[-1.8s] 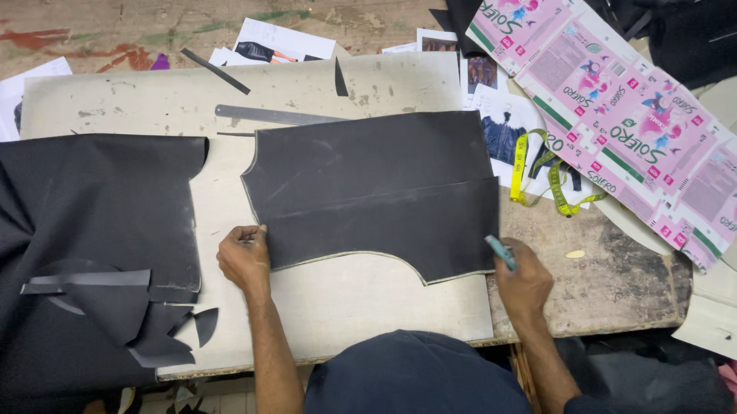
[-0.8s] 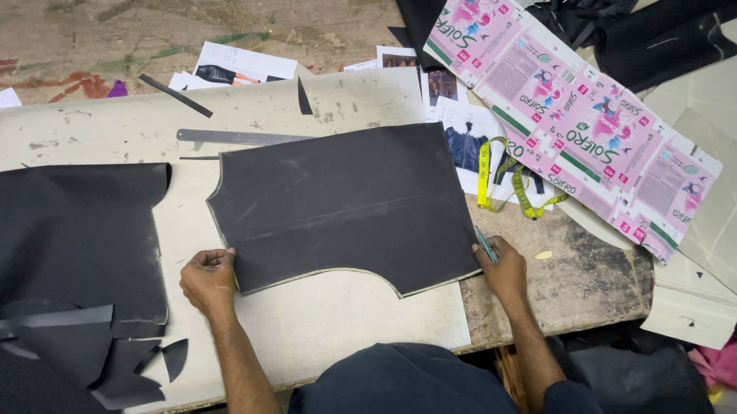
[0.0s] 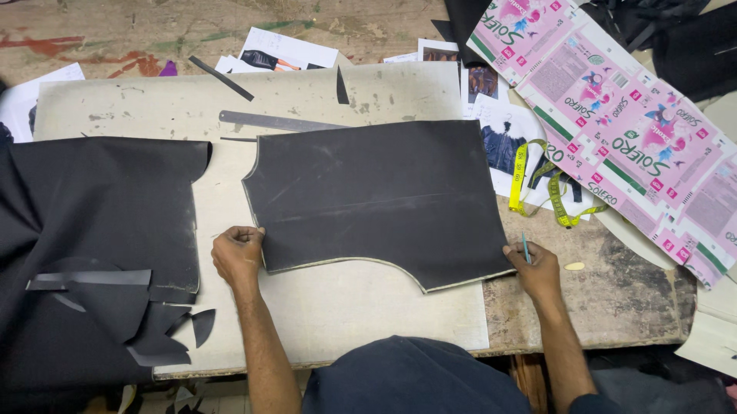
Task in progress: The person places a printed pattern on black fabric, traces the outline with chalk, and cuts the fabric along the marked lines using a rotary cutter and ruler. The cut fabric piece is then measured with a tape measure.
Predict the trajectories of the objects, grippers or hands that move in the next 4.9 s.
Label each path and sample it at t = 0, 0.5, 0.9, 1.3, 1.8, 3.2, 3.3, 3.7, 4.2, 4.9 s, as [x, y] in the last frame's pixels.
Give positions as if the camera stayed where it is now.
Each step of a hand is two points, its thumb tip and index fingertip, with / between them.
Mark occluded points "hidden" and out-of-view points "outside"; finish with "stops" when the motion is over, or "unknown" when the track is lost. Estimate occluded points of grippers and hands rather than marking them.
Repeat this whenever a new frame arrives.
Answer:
teal utility cutter: [526, 250] [519, 247] [538, 263] stops
yellow tape measure: [546, 182] [546, 182] [546, 182] [546, 182] [545, 181] [322, 234] [292, 244] [294, 269] [297, 369] [292, 279]
left hand: [260, 233]/[254, 236] [267, 233]/[254, 234] [267, 232]/[254, 231] [258, 291]/[249, 280] [342, 333]/[345, 324] [87, 326]/[76, 319] outside outside [208, 391]/[220, 334] [230, 209]/[233, 209]
right hand: [507, 250]/[509, 254] [511, 250]/[524, 256] [567, 247]/[572, 227] [572, 197]/[597, 181] [550, 232]/[547, 208] [639, 147]/[622, 156] [635, 166]/[611, 168] [605, 174]/[585, 179] [252, 365]/[248, 357] [272, 318]/[275, 314]

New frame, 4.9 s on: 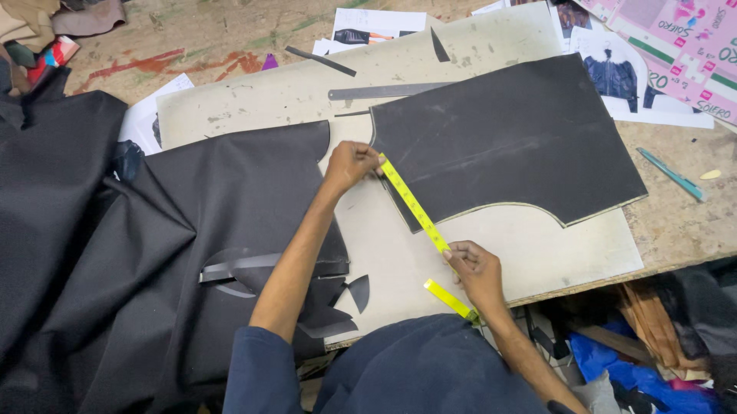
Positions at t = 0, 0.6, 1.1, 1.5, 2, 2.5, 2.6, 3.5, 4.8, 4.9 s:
yellow tape measure: [428, 228] [419, 211] [417, 210] [416, 209] [415, 201] [414, 202] [415, 204] [420, 209] [543, 246] [676, 219]
left hand: [382, 160]/[381, 161] [385, 111]/[378, 108] [385, 111]/[378, 108] [385, 110]/[378, 109] [383, 109]/[374, 94] [379, 105]/[376, 99] [378, 105]/[376, 100] [381, 109]/[379, 102] [542, 252]/[544, 188] [606, 315]/[603, 289]
right hand: [448, 252]/[446, 250] [423, 221]/[419, 230] [424, 226]/[420, 232] [421, 225]/[420, 235] [420, 222]/[421, 234] [420, 221]/[421, 234] [420, 222]/[421, 234] [425, 224]/[426, 236] [567, 197]/[554, 213] outside

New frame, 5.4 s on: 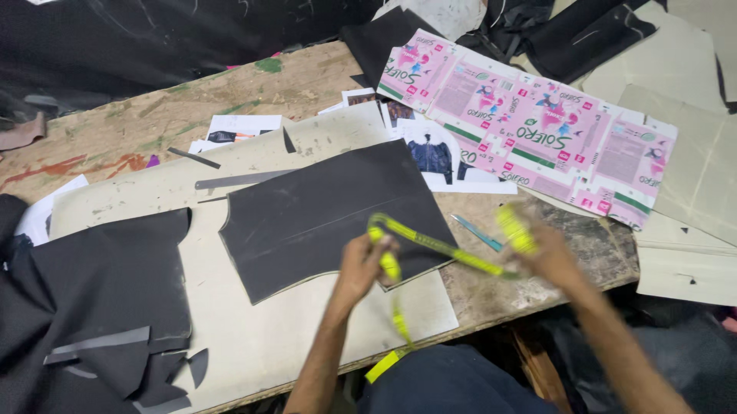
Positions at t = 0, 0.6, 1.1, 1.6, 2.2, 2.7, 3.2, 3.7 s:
cut black fabric panel: [328, 216] [328, 216] [339, 224] [337, 227] [322, 201] [323, 203] [361, 174] [387, 166]
yellow tape measure: [435, 245] [539, 60] [550, 123] stops
left hand: [389, 234]/[397, 245] [439, 179]/[436, 155] [263, 288]/[244, 300] [252, 285]/[238, 285] [234, 238]/[208, 247] [236, 239]/[215, 248] [324, 162]/[311, 159] [380, 145]/[363, 130]
right hand: [510, 250]/[514, 210] [609, 32]/[610, 27] [437, 232]/[453, 216] [431, 231]/[435, 213] [410, 181]/[413, 159] [472, 218]/[474, 191] [550, 234]/[555, 218] [552, 232]/[558, 216]

